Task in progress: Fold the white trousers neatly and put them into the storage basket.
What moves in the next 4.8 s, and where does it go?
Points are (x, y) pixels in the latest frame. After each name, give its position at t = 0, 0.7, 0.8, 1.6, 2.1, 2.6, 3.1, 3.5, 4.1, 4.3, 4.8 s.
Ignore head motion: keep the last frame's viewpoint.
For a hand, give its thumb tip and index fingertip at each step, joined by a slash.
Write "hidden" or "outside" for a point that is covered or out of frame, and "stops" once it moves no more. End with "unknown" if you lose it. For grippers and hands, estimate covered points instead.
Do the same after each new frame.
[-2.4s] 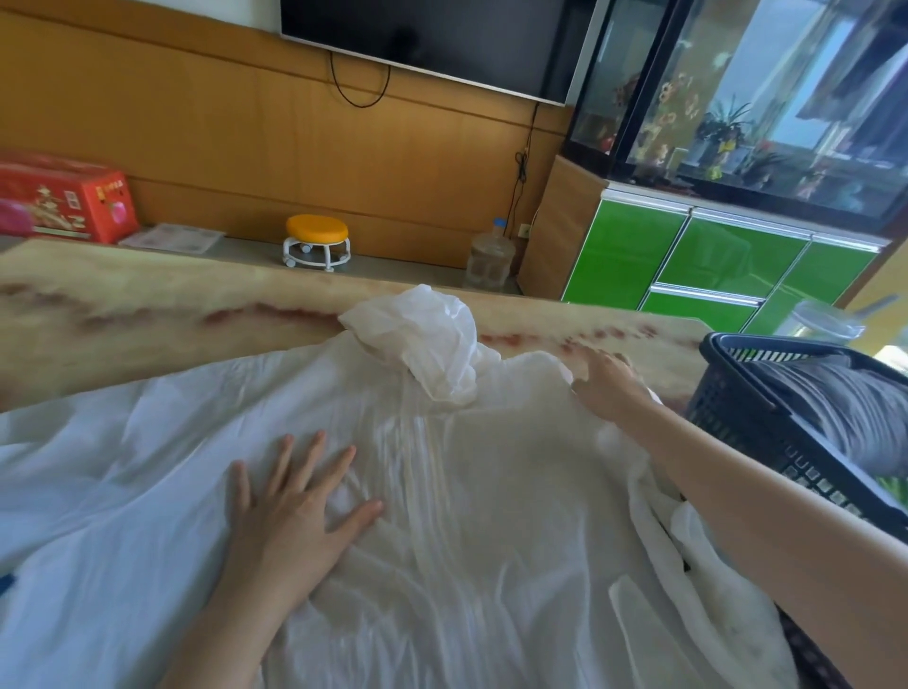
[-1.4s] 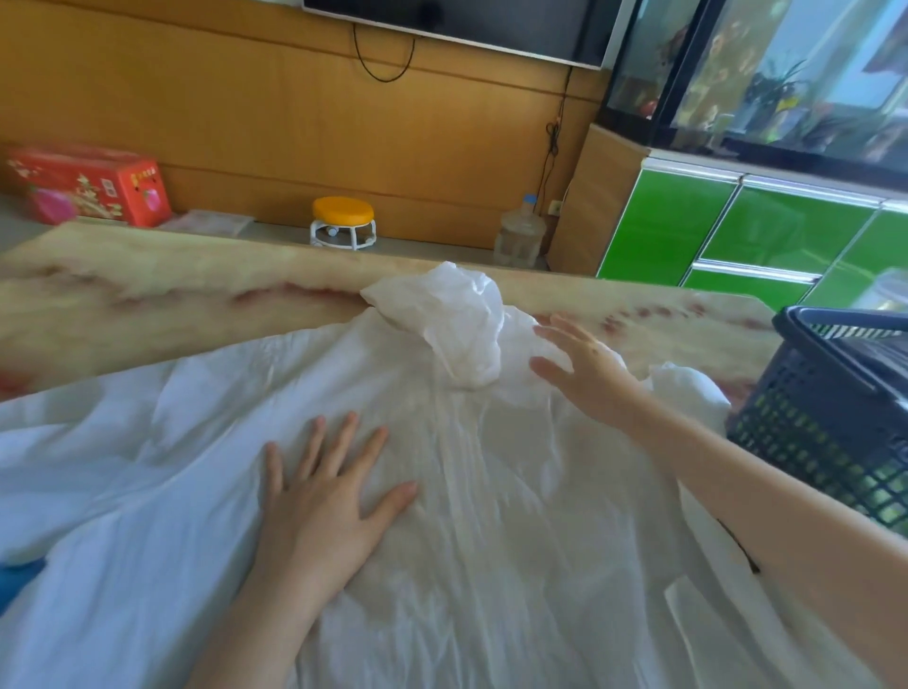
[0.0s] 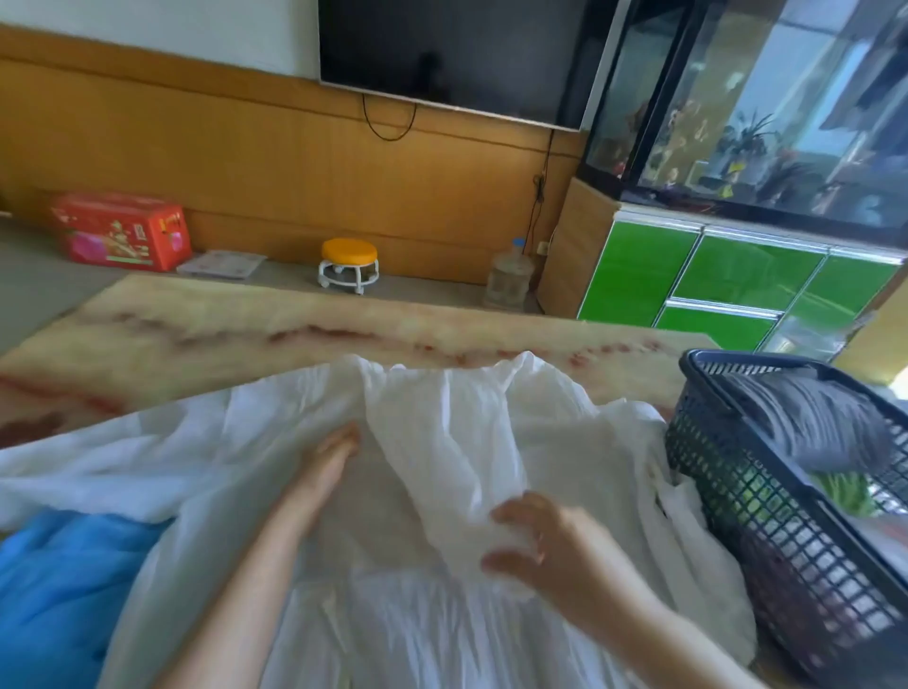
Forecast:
white hooded garment: (433, 540) (453, 576) (472, 581) (497, 584) (510, 617) (453, 607) (453, 557) (456, 557) (441, 564) (438, 561) (439, 545)
left hand: (359, 443)/(363, 428) (469, 480)/(443, 427) (488, 495)/(471, 446) (580, 653)/(528, 545) (535, 552)/(525, 529) (400, 500)/(378, 501) (351, 418)/(324, 411) (319, 418)/(299, 391) (335, 489)/(344, 431) (299, 460)/(319, 441) (323, 386)/(279, 360)
right hand: (477, 562)/(478, 519) (498, 580)/(507, 542) (510, 589)/(517, 498) (747, 634)/(713, 570) (741, 467)/(721, 458) (511, 571)/(481, 522) (612, 507)/(601, 480) (653, 498)/(635, 442) (557, 491)/(536, 455) (514, 458)/(499, 430) (500, 372)/(509, 335)

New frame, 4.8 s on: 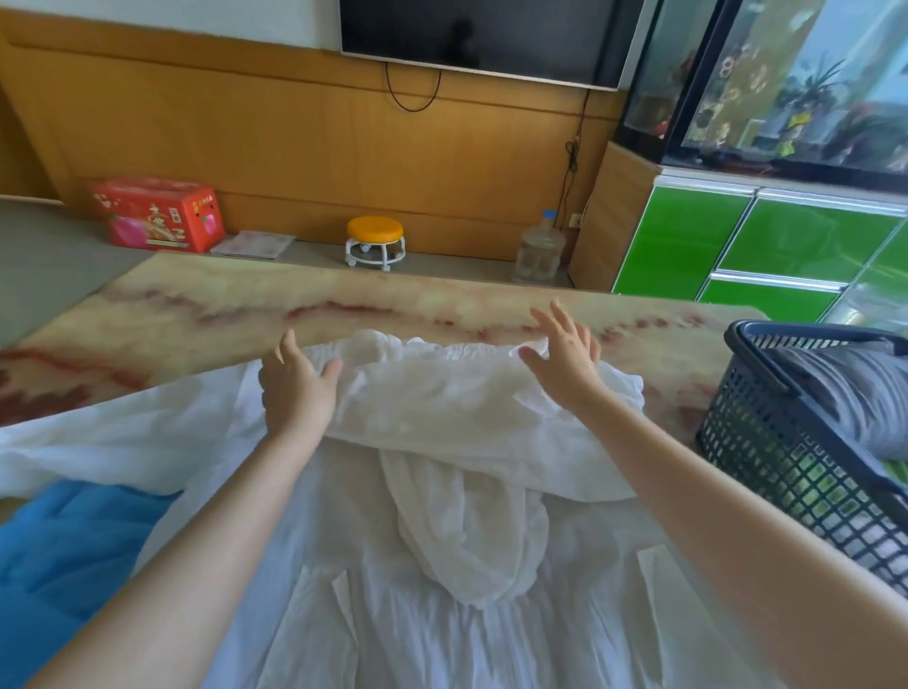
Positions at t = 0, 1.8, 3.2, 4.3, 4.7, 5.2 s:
white hooded garment: (454, 526) (440, 462) (437, 463) (444, 516) (429, 501) (419, 525)
left hand: (335, 360)/(290, 333) (629, 342)/(628, 338) (638, 361)/(635, 369) (481, 437)/(467, 411) (198, 471)/(227, 440) outside
right hand: (521, 346)/(531, 306) (674, 494)/(667, 475) (631, 478)/(655, 485) (634, 483)/(669, 501) (566, 470)/(561, 439) outside

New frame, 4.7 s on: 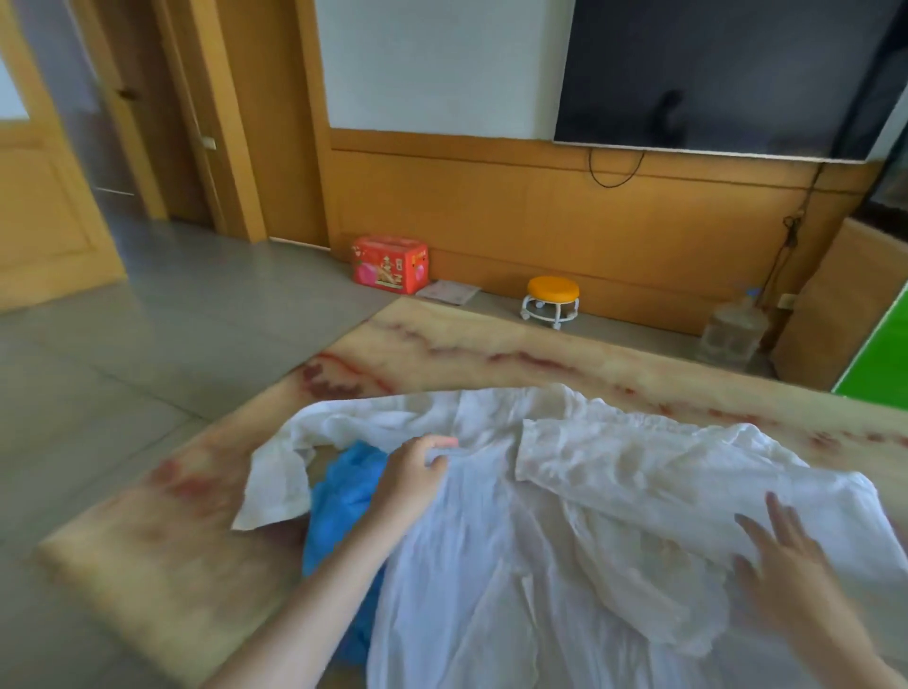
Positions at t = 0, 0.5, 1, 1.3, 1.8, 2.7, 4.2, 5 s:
white hooded garment: (596, 547) (587, 564) (591, 567) (571, 558) (625, 558) (623, 573) (607, 555) (640, 519)
left hand: (442, 460)/(461, 444) (291, 477)/(261, 472) (308, 432)/(316, 427) (354, 435)/(346, 392) (512, 426)/(504, 386) (551, 471)/(532, 417) (505, 473)/(476, 434) (476, 482)/(467, 479)
right hand: (752, 564)/(748, 531) (331, 489)/(330, 462) (354, 422)/(354, 418) (470, 336)/(460, 339) (802, 393)/(794, 386) (801, 476)/(825, 505) (633, 497)/(647, 469) (457, 398)/(480, 393)

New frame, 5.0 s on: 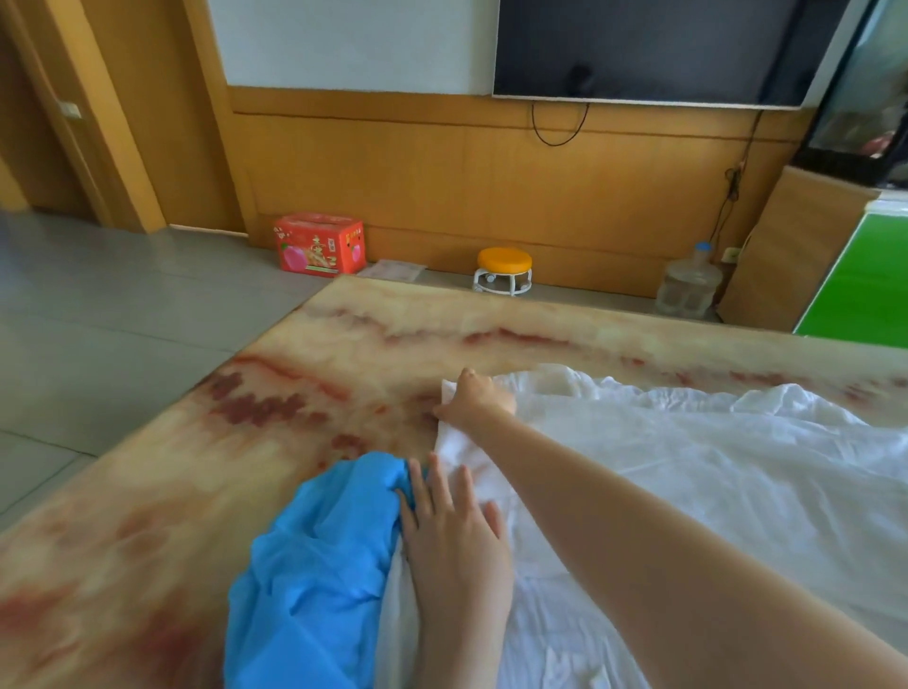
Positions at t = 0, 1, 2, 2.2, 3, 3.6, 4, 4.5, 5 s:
white hooded garment: (681, 519) (703, 522) (858, 575) (823, 575) (808, 520) outside outside outside outside
left hand: (487, 516)/(467, 508) (473, 475)/(433, 422) (846, 514)/(804, 492) (789, 537)/(733, 491) (759, 598)/(715, 545) (706, 481)/(690, 465) outside unknown
right hand: (437, 397)/(465, 386) (473, 408)/(466, 415) (786, 432)/(778, 446) (741, 415)/(754, 370) (613, 354)/(614, 355) (822, 638)/(785, 596) outside outside unknown

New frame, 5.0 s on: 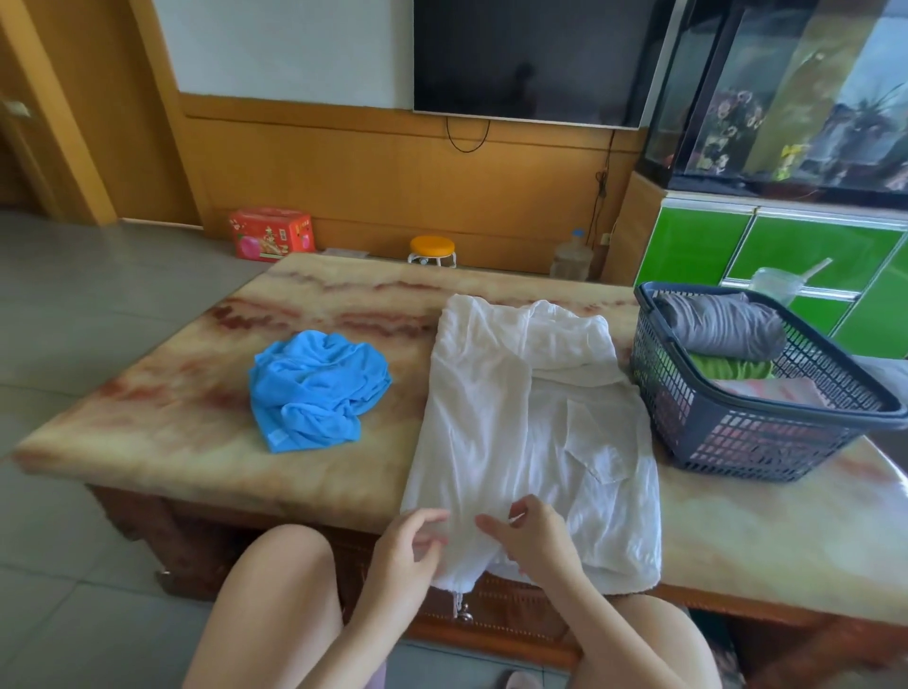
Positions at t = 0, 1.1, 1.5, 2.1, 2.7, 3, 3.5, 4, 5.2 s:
white hooded garment: (525, 426) (527, 441) (524, 443) (525, 445) (515, 435) (520, 429) (516, 428) (529, 426) (523, 370)
left hand: (432, 541)/(452, 519) (401, 608)/(410, 596) (433, 555)/(414, 540) (428, 521)/(424, 540) (412, 446)/(412, 443) (475, 452)/(473, 415) (487, 418)/(479, 394) (524, 380)/(527, 356) (629, 351)/(614, 355)
right hand: (477, 516)/(510, 511) (509, 568)/(533, 544) (505, 567)/(526, 594) (511, 498)/(548, 479) (524, 431)/(541, 420) (522, 427)/(519, 408) (496, 418)/(502, 393) (615, 418)/(616, 417) (603, 397)/(608, 393)

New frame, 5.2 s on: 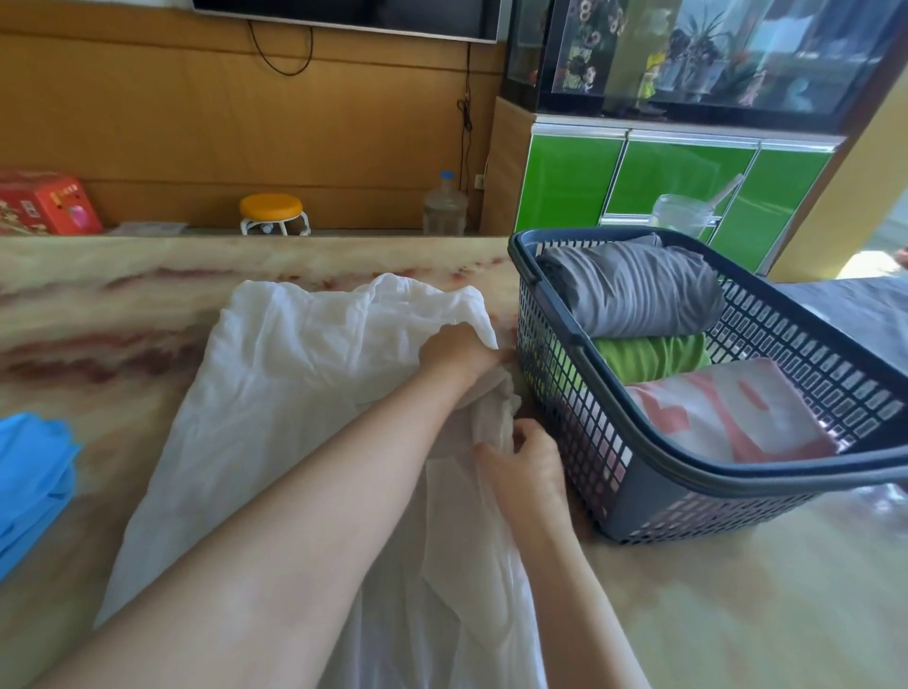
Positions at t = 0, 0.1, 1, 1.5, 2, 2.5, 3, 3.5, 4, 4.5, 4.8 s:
white hooded garment: (348, 412) (340, 412) (285, 432) (263, 457) (255, 475) (241, 493) (147, 678) outside outside outside outside
left hand: (514, 346)/(495, 351) (523, 352)/(499, 358) (300, 329)/(298, 338) (250, 335)/(235, 351) (255, 379)/(274, 352) (217, 422)/(238, 387) outside outside outside outside outside
right hand: (482, 443)/(489, 431) (472, 442)/(475, 429) (240, 465)/(242, 408) (178, 508)/(179, 447) (216, 487)/(234, 437) (209, 511)/(237, 445) outside outside outside outside outside

